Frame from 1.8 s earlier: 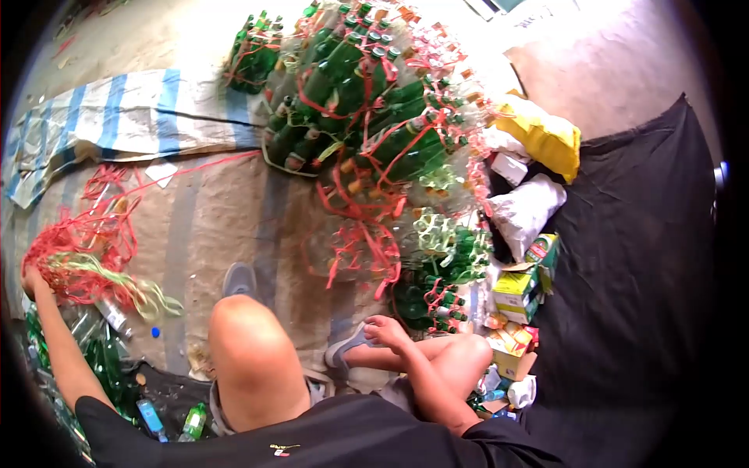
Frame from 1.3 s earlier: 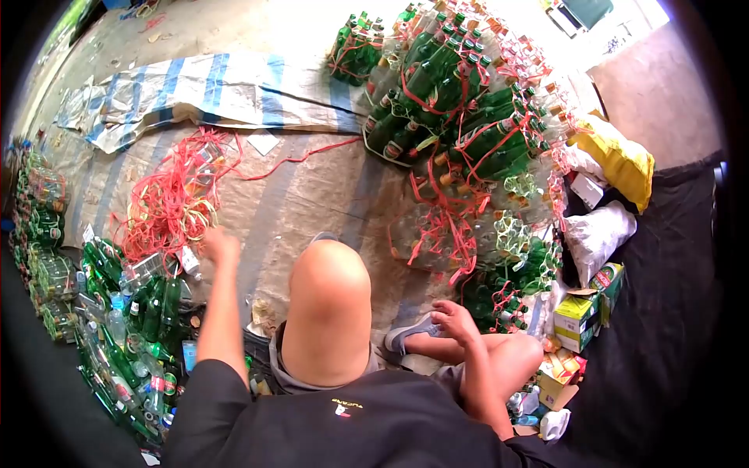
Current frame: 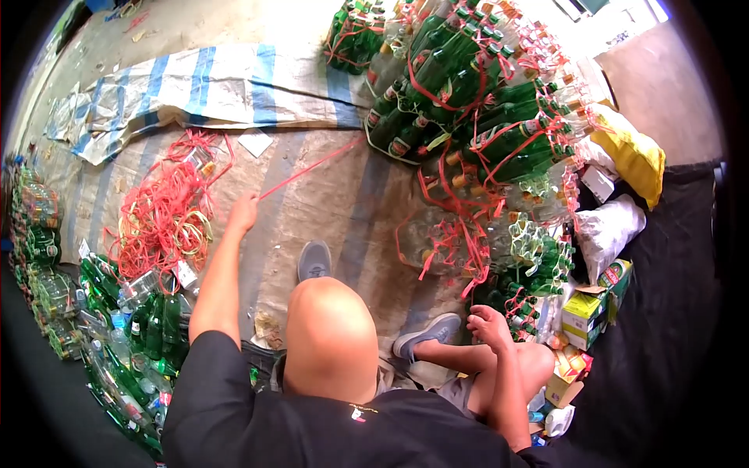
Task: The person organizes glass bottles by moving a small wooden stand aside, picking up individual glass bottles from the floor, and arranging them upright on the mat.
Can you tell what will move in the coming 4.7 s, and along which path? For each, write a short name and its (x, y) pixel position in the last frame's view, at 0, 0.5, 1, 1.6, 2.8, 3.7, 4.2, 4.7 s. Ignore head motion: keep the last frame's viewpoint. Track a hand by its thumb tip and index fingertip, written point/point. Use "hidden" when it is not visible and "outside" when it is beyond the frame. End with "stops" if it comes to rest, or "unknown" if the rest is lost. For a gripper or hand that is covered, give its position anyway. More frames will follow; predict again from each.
small wooden stool with woven seat: hidden hidden hidden (355, 398) (355, 398) (355, 398) (361, 411) (372, 440)
left hand: (255, 198)/(252, 197) (132, 201)/(126, 194) (548, 317)/(556, 291) (476, 291)/(473, 287) (515, 360)/(528, 360) (520, 369)/(516, 371) (386, 319)/(379, 315) (387, 303)/(378, 300)
right hand: (472, 318)/(471, 310) (482, 328)/(480, 316) (499, 321)/(494, 310) (492, 326)/(489, 327) outside (316, 459)/(318, 458) (342, 436)/(339, 435) (351, 456)/(352, 456)

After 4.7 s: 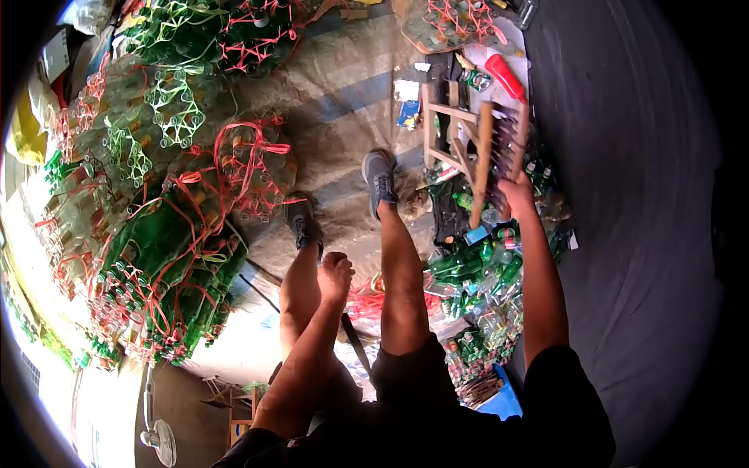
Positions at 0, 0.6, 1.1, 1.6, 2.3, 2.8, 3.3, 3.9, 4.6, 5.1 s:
small wooden stool with woven seat: (480, 152) (494, 251) (443, 305) (359, 291) (363, 291) (379, 275) (379, 275) hidden hidden hidden
left hand: (347, 262)/(347, 259) (347, 269)/(349, 265) (349, 261)/(350, 257) (355, 264)/(355, 261) (356, 263)/(357, 259) (363, 249)/(363, 241) (354, 263)/(357, 252) (309, 268)/(300, 261) (335, 248)/(330, 235) (336, 254)/(328, 235)
right hand: (499, 181)/(501, 170) (509, 286)/(515, 280) (442, 334)/(441, 332) (385, 308)/(389, 308) (387, 290)/(392, 289) (452, 190)/(453, 179) (456, 139)/(459, 126) (409, 264)/(407, 253) (459, 264)/(458, 268) (441, 259)/(442, 263)

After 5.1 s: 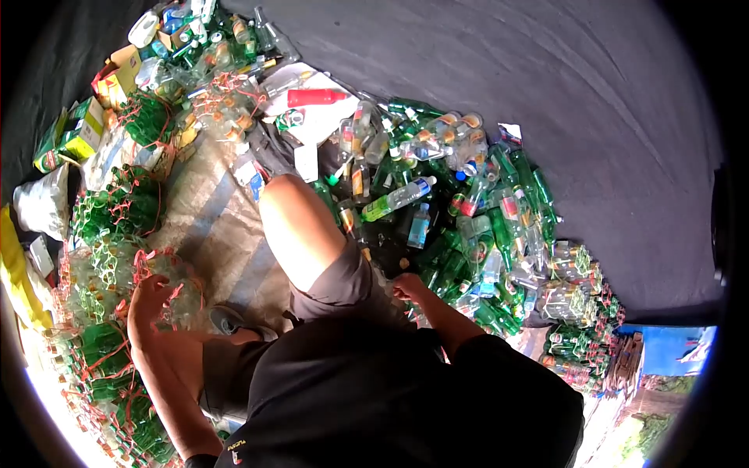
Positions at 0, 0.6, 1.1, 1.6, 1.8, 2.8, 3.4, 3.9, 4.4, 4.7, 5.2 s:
clear glass bottle with orange label: (461, 129) (461, 129) (452, 128) (435, 89) (304, 84) (226, 231) stops
left hand: (170, 291)/(167, 282) (177, 288)/(174, 283) (178, 288)/(178, 284) (148, 239)/(146, 229) (142, 248)/(140, 237) (136, 262)/(136, 249) (154, 253)/(152, 245) (141, 278)/(140, 267) (151, 302)/(149, 302) (149, 299)/(148, 298) (146, 301)/(145, 296)
right hand: (392, 283)/(395, 286) (442, 164)/(438, 166) (453, 130)/(449, 133) (439, 107)/(435, 118) (340, 93)/(346, 102) (217, 230)/(211, 214) (229, 166)/(227, 147) (427, 209)/(425, 213) (442, 158)/(438, 162) (449, 148)/(444, 155) (464, 164)/(468, 155)

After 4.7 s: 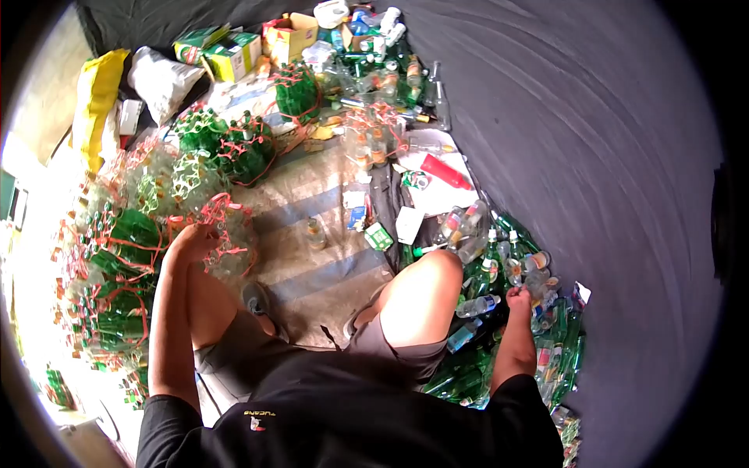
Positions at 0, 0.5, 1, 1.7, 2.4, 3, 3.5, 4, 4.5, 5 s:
plain clear glass bottle: (534, 285) (533, 289) (522, 235) (331, 270) (319, 248) stops
clear glass bottle with orange label: (534, 263) (534, 263) (534, 263) (534, 263) (534, 263) (534, 263) (534, 263) (533, 266) (520, 226) (337, 197)
left hand: (217, 243)/(215, 239) (215, 243)/(216, 238) (232, 231)/(238, 221) (226, 232)/(234, 226) (234, 230)/(235, 224) (240, 238)/(244, 229) (252, 248)/(256, 240) (250, 254)/(254, 249) (259, 237)/(263, 229) (230, 217)/(238, 207)
right hand: (527, 283)/(520, 286) (532, 304)/(539, 298) (539, 272)/(533, 276) (325, 256)/(337, 258) (309, 254)/(320, 237) (425, 212)/(425, 204) (503, 283)/(499, 284) (515, 266)/(514, 269) (523, 250)/(520, 253) (372, 177)/(373, 184)

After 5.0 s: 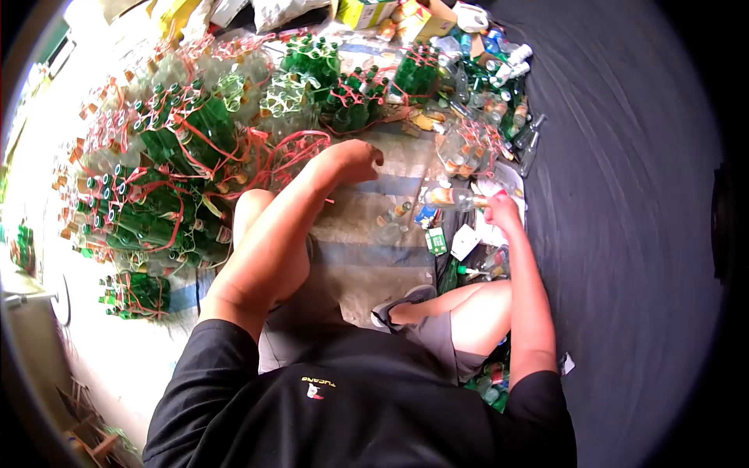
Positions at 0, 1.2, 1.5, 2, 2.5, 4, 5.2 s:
clear glass bottle with orange label: (449, 199) (399, 197) (405, 192) stops
clear glass bottle with gold neck: hidden hidden hidden (542, 337) (542, 337) (568, 296) (390, 253)
left hand: (370, 173)/(377, 166) (352, 165)/(357, 163) (368, 173)/(374, 163) (372, 193)/(376, 181) (339, 189)/(336, 183) (385, 174)/(385, 164) (353, 189)/(357, 179)
right hand: (488, 199)/(485, 204) (412, 184)/(420, 177) (468, 207)/(470, 208) (497, 342)/(495, 344) (511, 348)/(510, 347) (568, 316)/(563, 317) (391, 258)/(401, 255)

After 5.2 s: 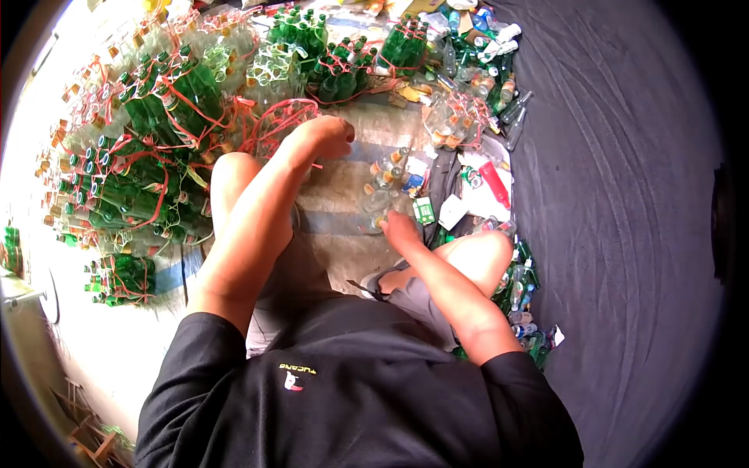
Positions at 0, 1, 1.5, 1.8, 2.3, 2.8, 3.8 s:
clear glass bottle with red label: (500, 233) (500, 233) (500, 233) (500, 233) (499, 234) (504, 232) (463, 198)
left hand: (345, 148)/(348, 140) (336, 154)/(344, 144) (358, 155)/(356, 147) (317, 163)/(322, 156) (366, 161)/(359, 152) (364, 163)/(360, 152) (343, 160)/(346, 155)
right hand: (382, 223)/(391, 220) (403, 227)/(405, 223) (553, 221)/(551, 214) (495, 257)/(495, 255) (470, 247)/(473, 239) (496, 242)/(497, 241) (487, 189)/(486, 195)

